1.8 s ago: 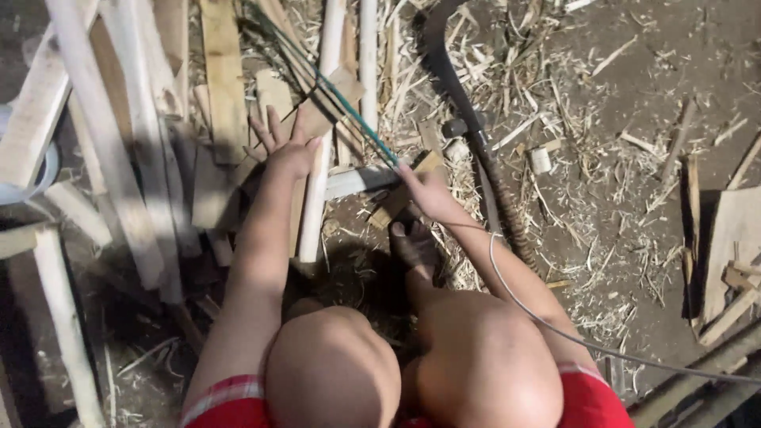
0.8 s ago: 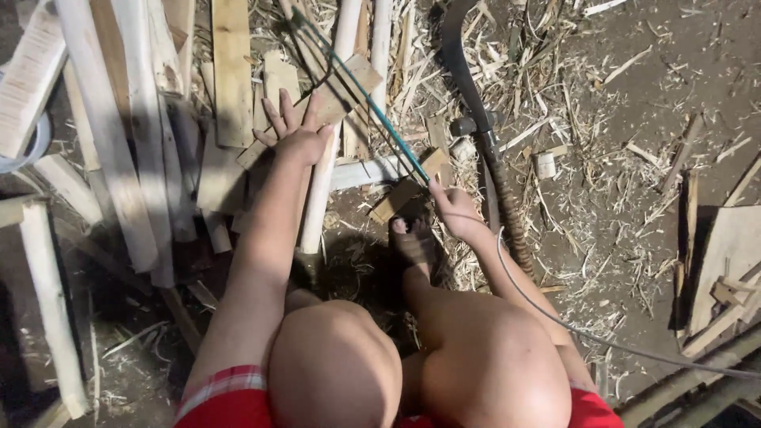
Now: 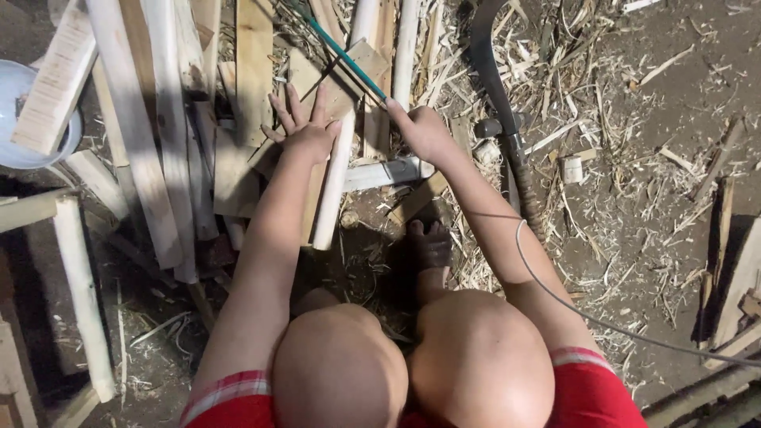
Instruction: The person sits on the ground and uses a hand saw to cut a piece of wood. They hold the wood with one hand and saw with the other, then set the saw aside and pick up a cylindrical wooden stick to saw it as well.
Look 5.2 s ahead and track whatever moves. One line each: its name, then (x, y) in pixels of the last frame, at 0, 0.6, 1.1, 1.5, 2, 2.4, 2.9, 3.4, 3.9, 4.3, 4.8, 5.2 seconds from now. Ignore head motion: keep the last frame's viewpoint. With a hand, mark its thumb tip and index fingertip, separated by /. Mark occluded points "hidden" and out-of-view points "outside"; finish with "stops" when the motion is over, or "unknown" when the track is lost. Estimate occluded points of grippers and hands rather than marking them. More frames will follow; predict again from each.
teal hacksaw: (339, 50) (385, 94) (368, 64) (362, 71) (373, 83) (364, 70) (380, 92) (363, 67) (370, 84) (356, 59) (381, 95) (336, 42)
right hand: (388, 102)/(405, 142) (437, 177)/(445, 215) (419, 134)/(431, 172) (411, 135)/(424, 175) (427, 156)/(433, 193) (411, 146)/(418, 179) (440, 175)/(447, 212) (411, 144)/(418, 180) (428, 163)/(436, 200) (403, 131)/(411, 171) (444, 177)/(452, 212) (386, 99)/(401, 139)

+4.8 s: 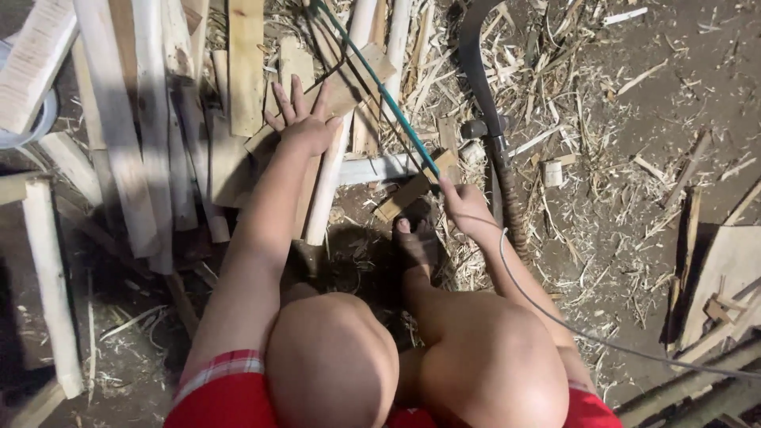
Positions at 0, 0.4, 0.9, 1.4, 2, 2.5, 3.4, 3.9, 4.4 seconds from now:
teal hacksaw: (385, 97) (345, 43) (394, 111) (391, 99) (361, 49) (384, 94) (381, 85) (350, 64) (379, 90)
right hand: (443, 180)/(448, 215) (390, 101)/(402, 141) (447, 183)/(457, 219) (457, 181)/(468, 216) (397, 121)/(411, 153) (439, 168)/(446, 205) (431, 152)/(438, 186) (395, 131)/(409, 166) (432, 160)/(429, 189)

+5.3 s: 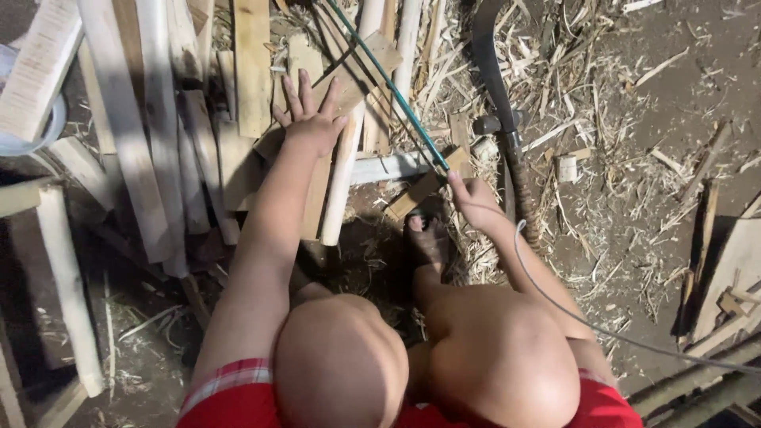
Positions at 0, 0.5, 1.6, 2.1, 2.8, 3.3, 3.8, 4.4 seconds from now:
teal hacksaw: (395, 95) (362, 48) (364, 46) (403, 98) (387, 94) (455, 98) (415, 89) (414, 103)
thin flat wooden slat: (333, 93) (330, 93) (328, 94) (331, 91) (329, 84) (352, 103) (372, 129) (350, 141)
left hand: (342, 113)/(332, 78) (341, 112)/(329, 78) (343, 114)/(331, 78) (343, 111)/(331, 75) (336, 115)/(325, 75) (340, 118)/(334, 114) (345, 151)/(341, 157) (343, 159)/(322, 151)
right hand: (451, 172)/(462, 208) (403, 104)/(414, 142) (409, 104)/(419, 146) (455, 171)/(464, 207) (452, 189)/(452, 207) (471, 200)/(461, 209) (452, 183)/(456, 197) (434, 193)/(444, 200)

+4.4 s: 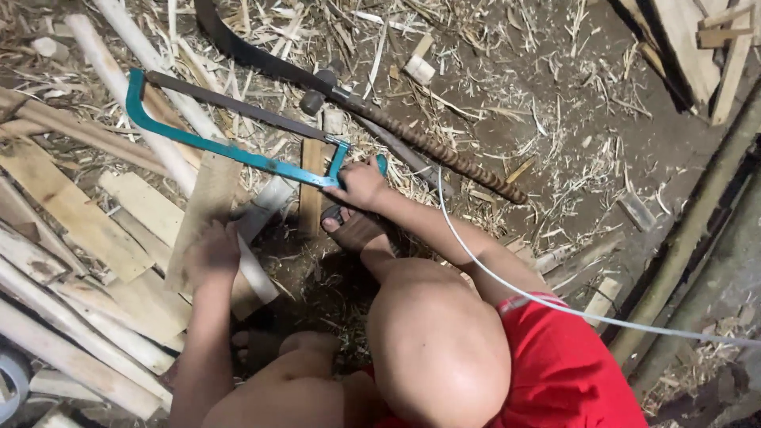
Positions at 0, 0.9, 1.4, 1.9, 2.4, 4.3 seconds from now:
teal hacksaw: (244, 137) (265, 115) (274, 83) (263, 79) (258, 69) (252, 67)
thin flat wooden slat: (204, 220) (204, 203) (208, 204) (206, 186) (190, 176) (190, 176)
left hand: (232, 226)/(215, 230) (220, 225)/(212, 231) (220, 246)/(196, 232) (216, 269)/(188, 251) (142, 365)/(127, 366) unknown
right hand: (327, 192)/(346, 187) (325, 161)/(348, 151) (336, 140)/(350, 125) (286, 166)/(280, 137) (292, 170)/(293, 136) (280, 203)/(292, 195)

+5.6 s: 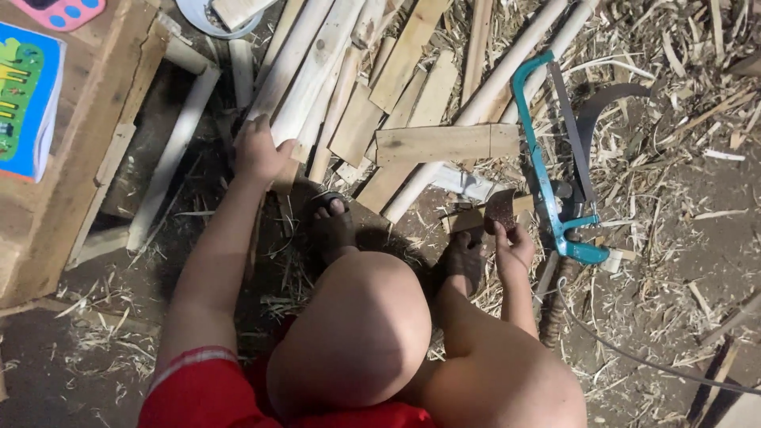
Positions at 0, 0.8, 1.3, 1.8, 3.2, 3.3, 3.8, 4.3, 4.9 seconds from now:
brown piece of sandpaper: (501, 208) (501, 208) (517, 210) (624, 247) (615, 149) (586, 154) (632, 111) (561, 155) (586, 161)
pale round wooden stick: (312, 74) (293, 78) (331, 56) (514, 159) (592, 144) (585, 127) (580, 97) (579, 99) (644, 121)
left hand: (292, 141)/(264, 120) (313, 158)/(282, 139) (291, 105)/(297, 137) (497, 182)/(455, 167) (676, 133)/(641, 127) (664, 99)/(625, 98) (676, 73)/(589, 86) (664, 57)/(595, 40) (722, 127)/outside
right hand: (498, 223)/(504, 228) (498, 225)/(505, 232) (514, 229)/(518, 235) (608, 259)/(636, 245) (614, 182)/(592, 182) (586, 174)/(571, 182) (613, 150)/(626, 127) (549, 175)/(560, 157) (574, 180)/(579, 166)

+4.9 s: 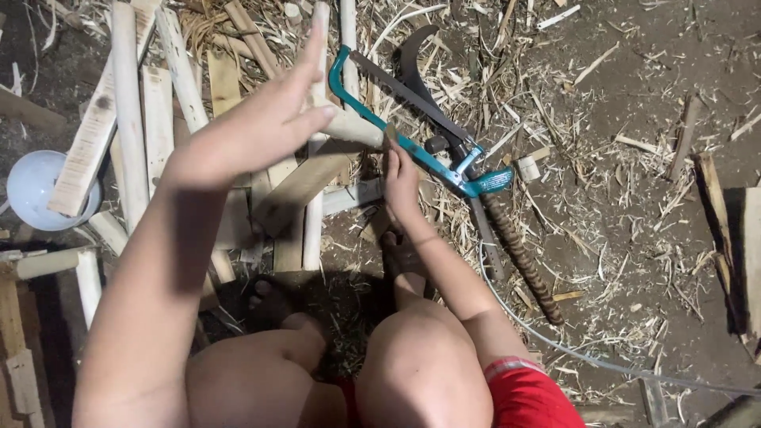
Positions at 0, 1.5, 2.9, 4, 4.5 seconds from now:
brown piece of sandpaper: (390, 136) (359, 102) (390, 124) stops
pale round wooden stick: (327, 119) (309, 106) (319, 126) stops
left hand: (330, 108)/(318, 21) (265, 61)/(247, 106) (305, 97)/(287, 145) (292, 100)/(273, 143) (301, 106)/(280, 147)
right hand: (392, 157)/(392, 142) (364, 134)/(362, 112) (389, 141)/(388, 128) (395, 146)/(390, 129) (388, 135)/(390, 139)

